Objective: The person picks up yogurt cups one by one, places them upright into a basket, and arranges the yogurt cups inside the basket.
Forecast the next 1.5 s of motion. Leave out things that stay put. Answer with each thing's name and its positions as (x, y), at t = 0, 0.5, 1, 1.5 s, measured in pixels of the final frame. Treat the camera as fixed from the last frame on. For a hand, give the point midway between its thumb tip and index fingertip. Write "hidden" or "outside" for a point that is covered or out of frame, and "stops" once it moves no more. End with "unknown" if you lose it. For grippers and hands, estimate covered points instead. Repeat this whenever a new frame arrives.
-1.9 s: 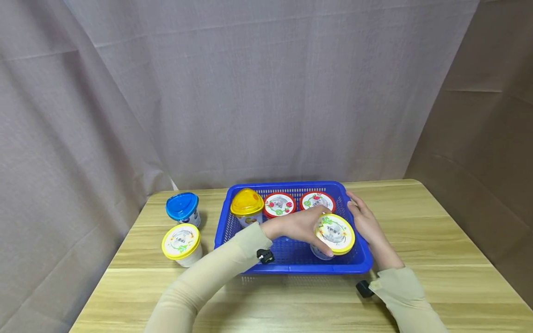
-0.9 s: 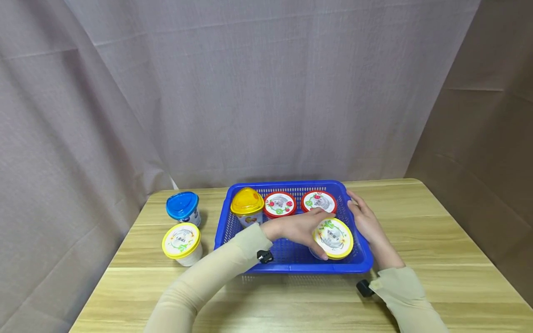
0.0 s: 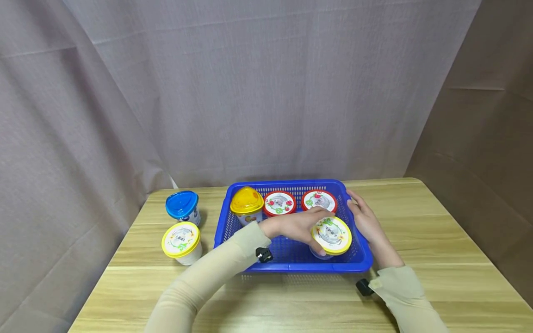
left hand: (338, 233) (339, 234) (338, 234) (331, 223)

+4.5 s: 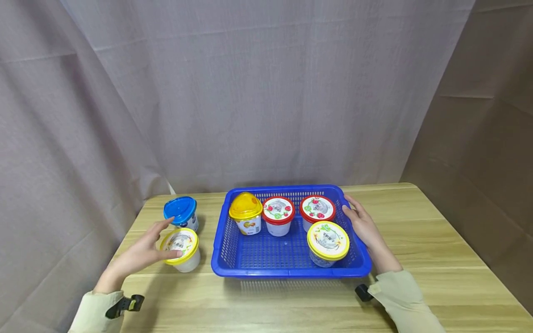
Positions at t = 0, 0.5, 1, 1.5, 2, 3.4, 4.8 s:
white yogurt cup with round yellow-rimmed lid: (181, 250) (180, 249) (181, 250) (181, 249) (181, 249) (178, 252) (169, 246)
left hand: (188, 235) (191, 239) (190, 243) (188, 243) (186, 244) (185, 248) (174, 242)

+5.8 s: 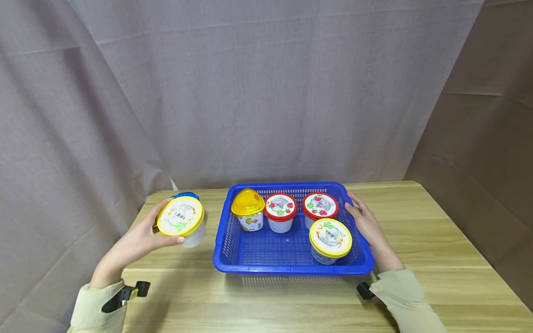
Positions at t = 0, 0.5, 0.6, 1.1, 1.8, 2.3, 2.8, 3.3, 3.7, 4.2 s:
white yogurt cup with round yellow-rimmed lid: (182, 220) (195, 217) (199, 217) (217, 219) (233, 218) (251, 221) (263, 225) (271, 225) (274, 225) (282, 221)
left hand: (188, 217) (204, 214) (206, 214) (224, 216) (240, 216) (257, 218) (271, 222) (278, 220) (280, 219) (290, 217)

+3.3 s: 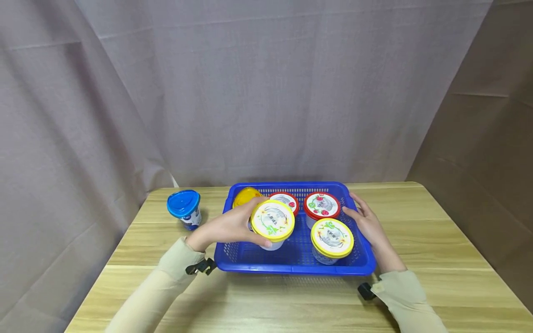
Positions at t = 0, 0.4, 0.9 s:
white yogurt cup with round yellow-rimmed lid: (272, 224) (275, 224) (284, 221)
left hand: (280, 220) (282, 219) (292, 217)

